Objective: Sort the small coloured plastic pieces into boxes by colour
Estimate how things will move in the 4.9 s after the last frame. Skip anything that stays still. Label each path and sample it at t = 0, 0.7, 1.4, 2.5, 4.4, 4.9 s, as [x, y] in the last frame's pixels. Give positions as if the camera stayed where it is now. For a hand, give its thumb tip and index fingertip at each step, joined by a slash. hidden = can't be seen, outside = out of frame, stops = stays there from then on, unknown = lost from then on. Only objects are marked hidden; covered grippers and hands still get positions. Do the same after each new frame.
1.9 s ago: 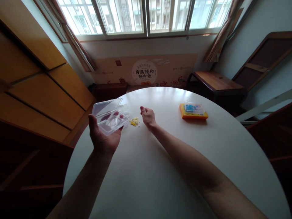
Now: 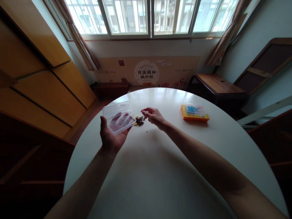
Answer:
clear plastic hinged box: [119, 118] [148, 103] stops
clear plastic hinged box: [195, 110] [195, 110] [194, 110] [171, 135] [159, 121] [162, 121]
small blue plastic pieces: [192, 110] [192, 110] hidden [169, 137] [153, 125] [154, 124]
left hand: [103, 115]/[120, 114] [119, 120]/[118, 121] [129, 120]/[126, 118] [171, 139]/[173, 129] [165, 124]/[159, 115] [169, 128]/[162, 114]
right hand: [142, 112]/[141, 113] [156, 106]/[155, 104] [176, 108]/[177, 99] [173, 144]/[170, 125] unknown

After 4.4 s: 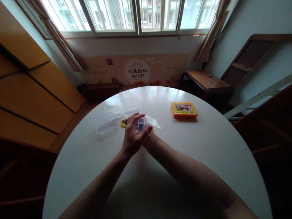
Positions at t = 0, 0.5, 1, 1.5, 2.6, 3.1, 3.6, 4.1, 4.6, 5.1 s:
clear plastic hinged box: [145, 123] [148, 123] [130, 115] [105, 111] [114, 114] [148, 104] [153, 106] stops
orange plastic hinged box: [184, 110] [184, 110] [184, 110] [184, 110] [184, 110] [184, 110] [184, 110] [171, 129] [172, 134] [167, 130]
small blue plastic pieces: [141, 127] [143, 126] [145, 125] hidden [137, 121] stops
left hand: [150, 126]/[145, 116] [155, 129]/[148, 115] [126, 115]/[125, 108] [95, 108]/[104, 109] [105, 110]/[115, 110] [122, 114]/[120, 112] [127, 115]/[125, 110] [160, 147]/[160, 126] [161, 148]/[166, 132] [149, 122]/[151, 128]

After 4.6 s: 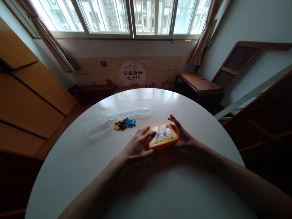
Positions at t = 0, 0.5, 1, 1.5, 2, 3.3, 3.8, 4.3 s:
orange plastic hinged box: [162, 136] [157, 132] [143, 130] [137, 121] [134, 113] [151, 104] [154, 100] [153, 97]
small green plastic pieces: hidden [154, 140] [143, 141] [143, 135] [138, 130] hidden hidden [143, 122]
left hand: [153, 150]/[158, 134] [140, 125]/[144, 131] [127, 113]/[130, 121] [131, 109]/[132, 110] [125, 105]/[128, 113] [147, 100]/[144, 104] [149, 101]/[147, 104] [147, 103]/[145, 100]
right hand: [168, 148]/[171, 116] [168, 145]/[171, 115] [157, 127]/[154, 124] [149, 120]/[148, 119] [150, 117]/[143, 117] [146, 114]/[139, 114] unknown

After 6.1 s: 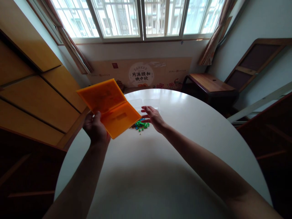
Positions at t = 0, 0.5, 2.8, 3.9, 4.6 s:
clear plastic hinged box: [112, 122] [112, 122] [99, 119] [99, 124] [101, 125]
orange plastic hinged box: [112, 111] [150, 122] [143, 104] [134, 103] [136, 101]
left hand: [103, 111]/[101, 111] [136, 121]/[139, 115] [107, 122]/[96, 114] [105, 123]/[96, 118] [130, 131]/[129, 120]
right hand: [144, 107]/[141, 109] [166, 106]/[154, 112] [148, 103]/[150, 97] [136, 101]/[138, 101] [142, 104]/[143, 98]

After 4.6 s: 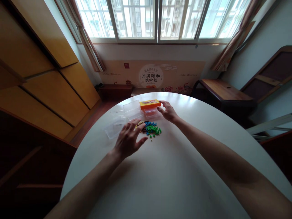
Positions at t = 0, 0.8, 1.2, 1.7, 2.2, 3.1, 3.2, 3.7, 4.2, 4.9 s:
pile of mixed coloured plastic pieces: [150, 129] [147, 125] [146, 126] [141, 126] stops
left hand: [145, 136]/[145, 124] [139, 129]/[143, 127] [146, 137]/[148, 128] [140, 136]/[142, 134] [138, 141]/[141, 137] [133, 146]/[135, 143] [136, 144]/[138, 140] [136, 148]/[136, 144] [140, 154]/[142, 149] [102, 181]/[125, 122]
right hand: [158, 108]/[158, 101] [147, 140]/[141, 128] [149, 139]/[148, 126] [140, 136]/[139, 124] [144, 139]/[140, 129] [155, 151]/[151, 145] [151, 149]/[147, 140] [154, 146]/[153, 141] [154, 145]/[155, 141] outside/[271, 127]

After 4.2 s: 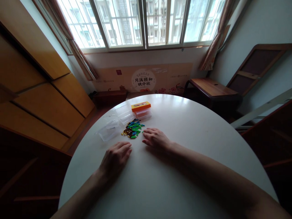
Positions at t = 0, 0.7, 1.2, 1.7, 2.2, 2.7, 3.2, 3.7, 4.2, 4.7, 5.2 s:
pile of mixed coloured plastic pieces: [133, 129] [133, 129] [133, 129] [133, 129] [133, 129] [134, 132] [133, 131] [143, 135] [145, 138] stops
left hand: [130, 150]/[132, 147] [90, 162]/[108, 121] [157, 218]/[164, 165] [155, 193]/[158, 160] [139, 138]/[129, 127] [140, 134]/[130, 122] [139, 135]/[134, 122] [148, 141]/[147, 128] [141, 129]/[138, 121] [137, 129]/[136, 122] [140, 128]/[137, 121]
right hand: [143, 142]/[144, 139] [265, 150]/[218, 114] [196, 209]/[176, 162] [188, 186]/[178, 165] [136, 135]/[135, 123] [129, 129]/[129, 121] [131, 128]/[129, 124] [144, 137]/[140, 128] [148, 132]/[145, 125] [136, 129]/[133, 123] [153, 132]/[148, 127]

